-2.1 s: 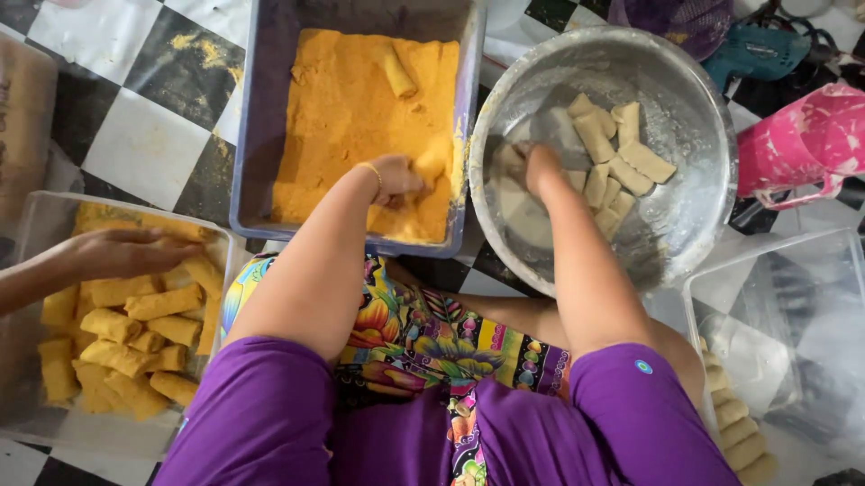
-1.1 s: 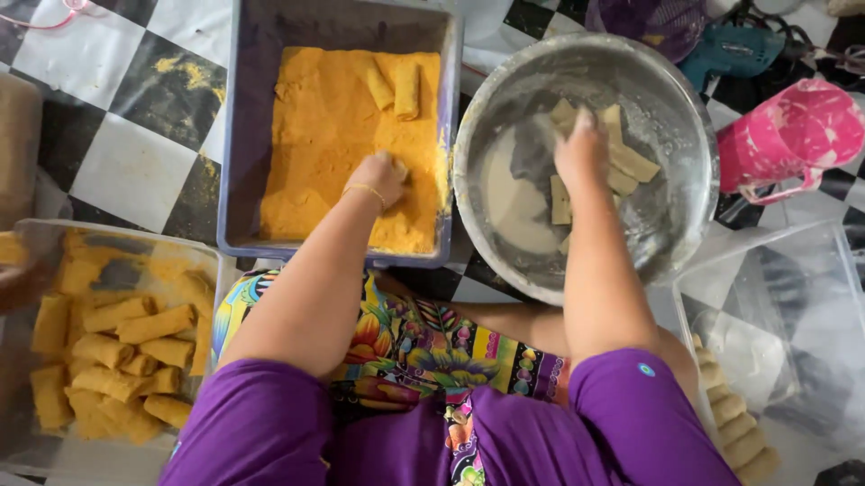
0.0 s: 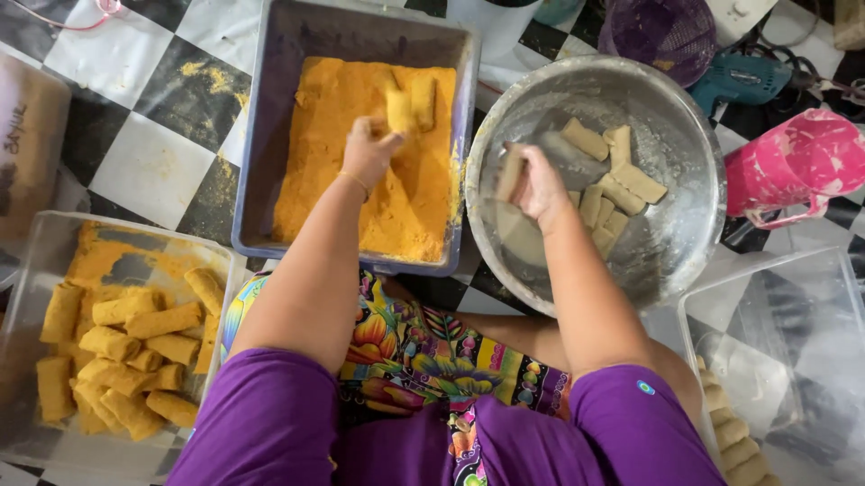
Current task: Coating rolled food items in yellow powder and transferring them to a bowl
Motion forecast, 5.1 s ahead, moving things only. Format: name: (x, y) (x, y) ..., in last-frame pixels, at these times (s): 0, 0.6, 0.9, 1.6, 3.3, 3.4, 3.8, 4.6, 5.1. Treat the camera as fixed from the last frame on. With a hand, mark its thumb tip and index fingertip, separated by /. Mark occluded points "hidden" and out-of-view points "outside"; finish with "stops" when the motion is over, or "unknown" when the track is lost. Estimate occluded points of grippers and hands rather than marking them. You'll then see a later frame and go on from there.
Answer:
rolled pastry: (399, 111) (359, 103) stops
rolled pastry: (510, 173) (424, 212) (420, 186) (413, 176) (386, 114) stops
rolled pastry: hidden hidden hidden (511, 194) (418, 183) (418, 175) (426, 117) (443, 106) (443, 106)
rolled pastry: hidden hidden hidden hidden (529, 186) (522, 185) (514, 177) (404, 191) (421, 185)
left hand: (408, 146)/(391, 134) (391, 195)/(388, 200) (427, 213)/(410, 199) (424, 163)/(422, 165) (395, 152)/(402, 150) (415, 150)/(416, 155) (429, 149)/(416, 136) (428, 185)/(412, 180) (387, 175)/(392, 161)
right hand: (515, 148)/(509, 148) (432, 210)/(429, 192) (555, 173)/(564, 172) (515, 212)/(517, 205) (539, 192)/(545, 182) (527, 185)/(535, 179) (519, 161)/(511, 169) (514, 147)/(521, 139) (580, 201)/(582, 192)

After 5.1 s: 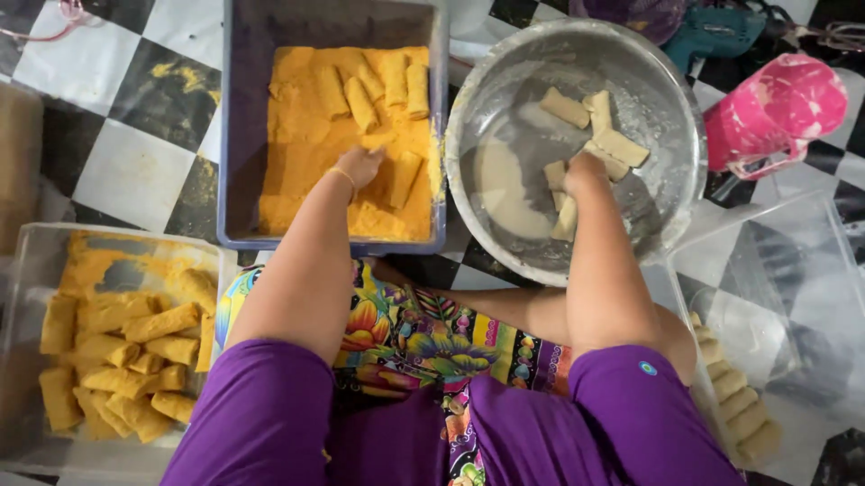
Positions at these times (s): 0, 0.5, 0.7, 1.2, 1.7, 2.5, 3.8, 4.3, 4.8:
rolled pastry: (403, 178) (423, 167) (394, 104) (368, 93) stops
rolled pastry: (558, 178) (497, 182) (501, 173) (478, 137) (385, 199) (381, 201) (381, 82) stops
rolled pastry: hidden hidden (516, 217) (516, 217) (516, 217) (484, 202) (443, 158) (386, 156) (383, 154)
rolled pastry: hidden (583, 212) (583, 212) (583, 212) (583, 212) (583, 212) (583, 212) (583, 212) (528, 196)
left hand: (366, 171)/(371, 156) (416, 161)/(425, 163) (415, 133)/(389, 121) (384, 212)/(375, 204) (419, 207)/(419, 197) (400, 204)/(398, 183) (396, 206)/(395, 204) (383, 158)/(379, 156) (390, 132)/(398, 137)
right hand: (565, 180)/(567, 171) (504, 179)/(506, 168) (520, 157)/(512, 155) (483, 150)/(517, 91) (519, 163)/(526, 159) (481, 200)/(489, 181) (455, 187)/(456, 137) (575, 162)/(595, 163) (525, 193)/(541, 180)

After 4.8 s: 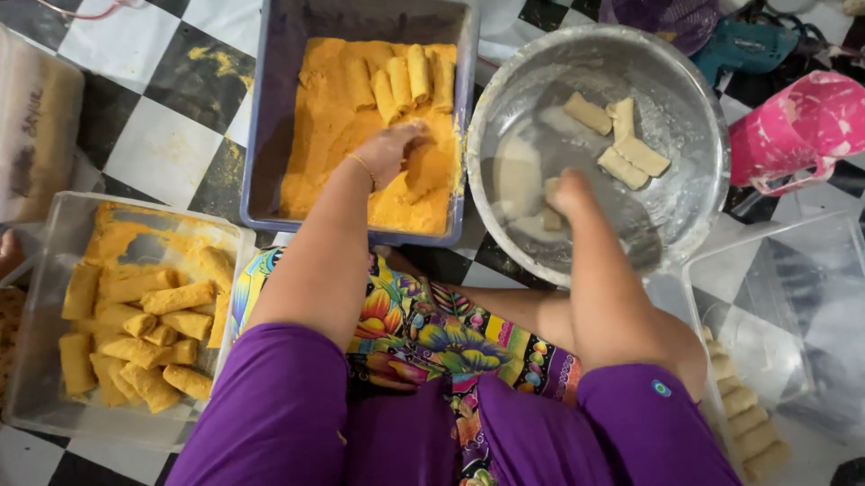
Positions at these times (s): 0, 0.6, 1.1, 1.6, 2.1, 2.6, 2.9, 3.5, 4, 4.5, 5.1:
rolled pastry: (409, 151) (442, 82) stops
rolled pastry: (553, 203) (505, 184) (472, 166) (427, 151) (416, 128) (375, 120) (343, 109) (343, 109) (343, 109) (338, 99) (395, 182)
rolled pastry: (588, 113) (588, 113) (588, 113) (583, 118) (563, 132) (570, 142) (509, 128) (428, 175) (428, 197) (424, 182) (424, 182)
left hand: (416, 130)/(423, 135) (418, 126)/(406, 119) (393, 217)/(402, 192) (421, 185)/(401, 161) (423, 141)/(423, 136) (397, 149)/(368, 145) (413, 154)/(382, 154) (418, 142)/(408, 151) (445, 178)/(436, 167) (356, 109)/(346, 112) (401, 174)/(386, 176)
right hand: (546, 199)/(562, 187) (502, 158)/(500, 160) (456, 182)/(454, 152) (571, 136)/(592, 112) (553, 143)/(573, 130) (573, 114)/(566, 122) (508, 144)/(509, 97) (576, 157)/(581, 145) (562, 188)/(566, 176) (566, 187)/(569, 173) (567, 197)/(567, 181)

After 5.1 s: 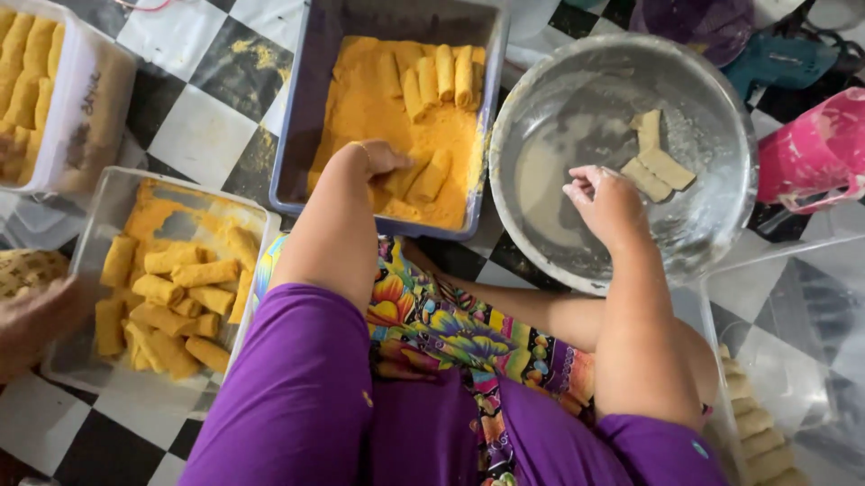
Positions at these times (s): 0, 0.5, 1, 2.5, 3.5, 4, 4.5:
rolled pastry: (404, 173) (402, 171) (429, 168) hidden hidden hidden hidden
left hand: (413, 170)/(398, 172) (404, 158)/(408, 153) (443, 165)/(429, 157) (238, 154)/(195, 141) (363, 121)/(348, 137) (363, 138)/(361, 132) (413, 129)/(414, 130)

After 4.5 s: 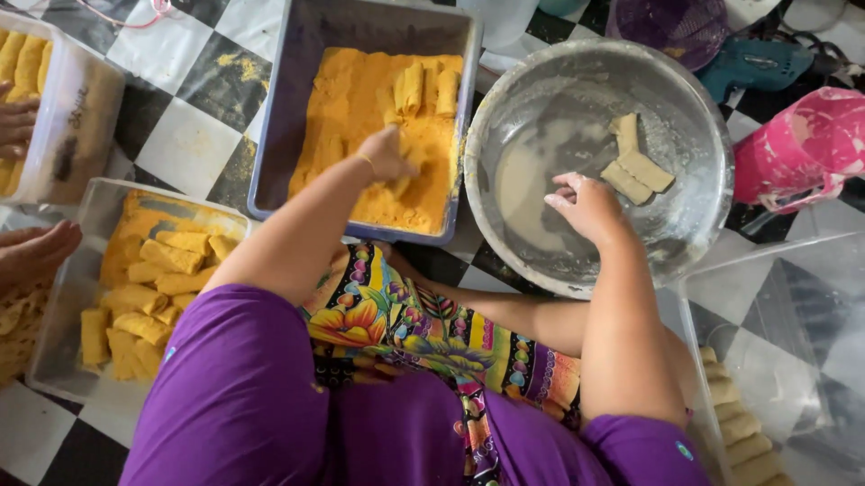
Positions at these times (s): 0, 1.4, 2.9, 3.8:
left hand: (405, 138)/(406, 140) (381, 106)/(367, 103) (326, 48)/(340, 48) (343, 82)/(327, 76)
right hand: (552, 203)/(556, 185) (557, 205)/(558, 189) (563, 202)/(568, 186) (599, 202)/(608, 190)

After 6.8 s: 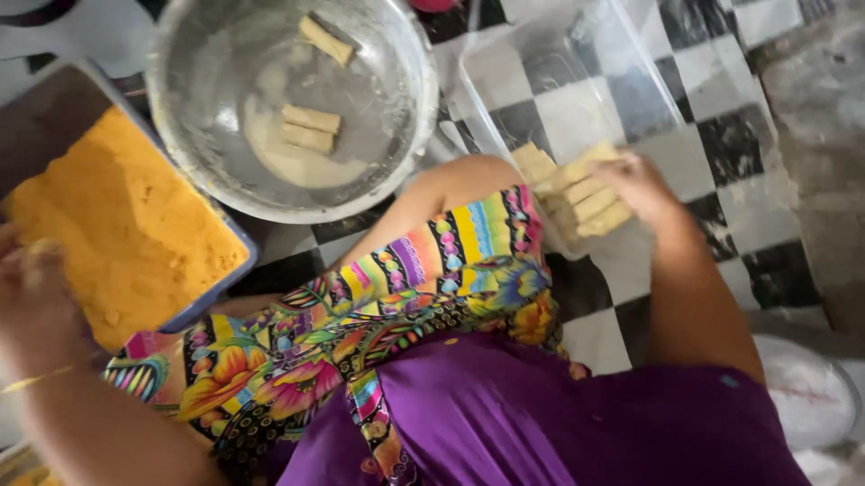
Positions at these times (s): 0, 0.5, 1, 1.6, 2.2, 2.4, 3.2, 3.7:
bunch of pale dough rolls: (592, 192) (386, 88) (327, 84) stops
pale dough roll: hidden (496, 66) (384, 101) stops
bunch of pale dough rolls: (538, 173) (538, 173) (538, 173) (538, 173) (538, 173) (568, 184) (552, 171) (544, 154)
left hand: (58, 248)/(34, 236) (155, 228)/(140, 229) (138, 219)/(124, 217) (185, 235)/(173, 230) (146, 245)/(141, 240) (147, 249)/(142, 246) (181, 247)/(176, 242) (182, 245)/(178, 239)
right hand: (592, 164)/(611, 154) (394, 71)/(385, 37) (499, 12)/outside (481, 24)/(488, 25) (572, 77)/(585, 88) (551, 175)/(575, 182) (539, 163)/(544, 155) (535, 169)/(542, 134)

